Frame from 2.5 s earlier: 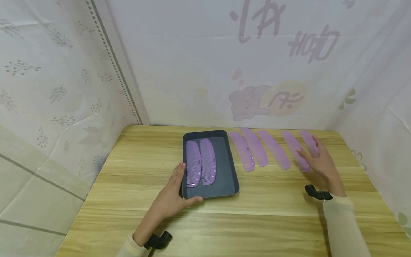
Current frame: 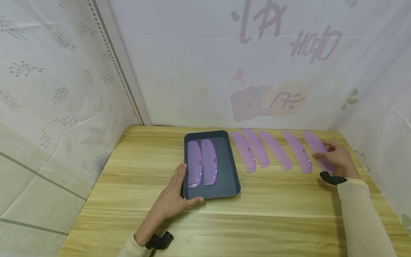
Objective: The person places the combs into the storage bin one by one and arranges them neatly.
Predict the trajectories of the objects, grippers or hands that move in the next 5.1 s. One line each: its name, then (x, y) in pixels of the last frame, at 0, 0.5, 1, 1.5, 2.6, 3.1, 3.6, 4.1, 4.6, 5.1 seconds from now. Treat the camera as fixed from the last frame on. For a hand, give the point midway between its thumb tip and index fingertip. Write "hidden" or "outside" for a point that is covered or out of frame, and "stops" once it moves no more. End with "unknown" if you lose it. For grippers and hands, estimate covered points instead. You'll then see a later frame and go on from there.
purple plastic comb: (319, 151) (321, 151) (322, 151) (318, 150) (304, 151) (298, 153) (291, 153) (284, 153) (275, 155) (266, 156)
right hand: (314, 149) (323, 147) (324, 146) (320, 145) (306, 148) (300, 150) (294, 150) (286, 150) (276, 151) (268, 152)

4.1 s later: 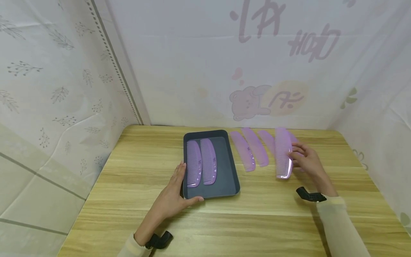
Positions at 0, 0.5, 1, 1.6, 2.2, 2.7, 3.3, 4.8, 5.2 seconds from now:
purple plastic comb: (283, 152) (274, 154) (266, 155) (258, 155) (248, 153) (241, 150) (233, 151) (223, 159) (223, 159)
right hand: (286, 149) (275, 150) (267, 151) (258, 150) (247, 148) (240, 145) (231, 144) (237, 144) (244, 141)

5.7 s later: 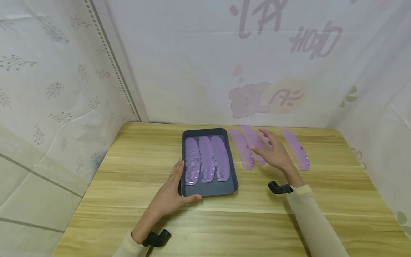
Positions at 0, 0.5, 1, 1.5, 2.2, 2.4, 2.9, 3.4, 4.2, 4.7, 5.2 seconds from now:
right hand: (252, 138) (259, 138) (269, 137) (281, 136) (293, 137) (296, 137) (296, 143) (292, 147) (298, 145) stops

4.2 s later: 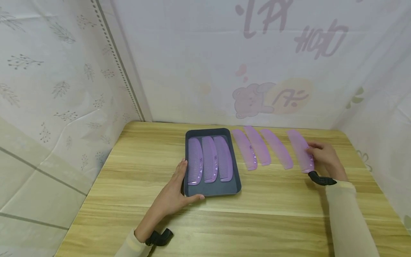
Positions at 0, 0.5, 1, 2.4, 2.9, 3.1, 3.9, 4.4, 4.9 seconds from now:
purple plastic comb: (302, 151) (303, 150) (300, 150) (282, 150) (276, 151) (273, 151) (263, 152) (253, 153) (243, 153)
right hand: (302, 146) (303, 145) (302, 145) (284, 147) (277, 149) (275, 149) (264, 148) (254, 149) (244, 149)

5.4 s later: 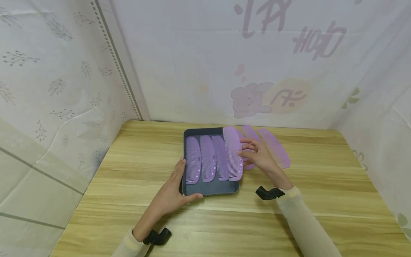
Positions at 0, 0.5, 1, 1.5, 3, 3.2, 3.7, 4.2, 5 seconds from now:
purple plastic comb: (234, 153) (224, 154) (216, 155) (210, 156) (194, 161) stops
right hand: (234, 147) (224, 147) (216, 148) (209, 150) (202, 150) (206, 148) (215, 143) (228, 137) (248, 128)

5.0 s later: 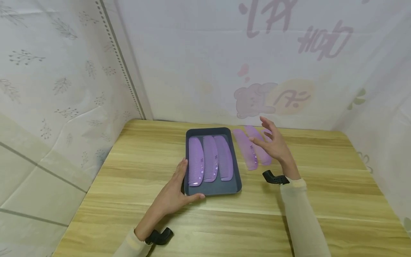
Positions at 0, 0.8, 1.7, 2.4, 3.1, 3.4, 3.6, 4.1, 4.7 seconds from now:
purple plastic comb: (278, 148) (278, 148) (279, 147) (280, 150) (281, 149) (281, 145) (281, 144) (278, 142) (271, 141)
right hand: (252, 129) (265, 131) (275, 143) (278, 146) (282, 143) (282, 140) (282, 139) (279, 136) (271, 136)

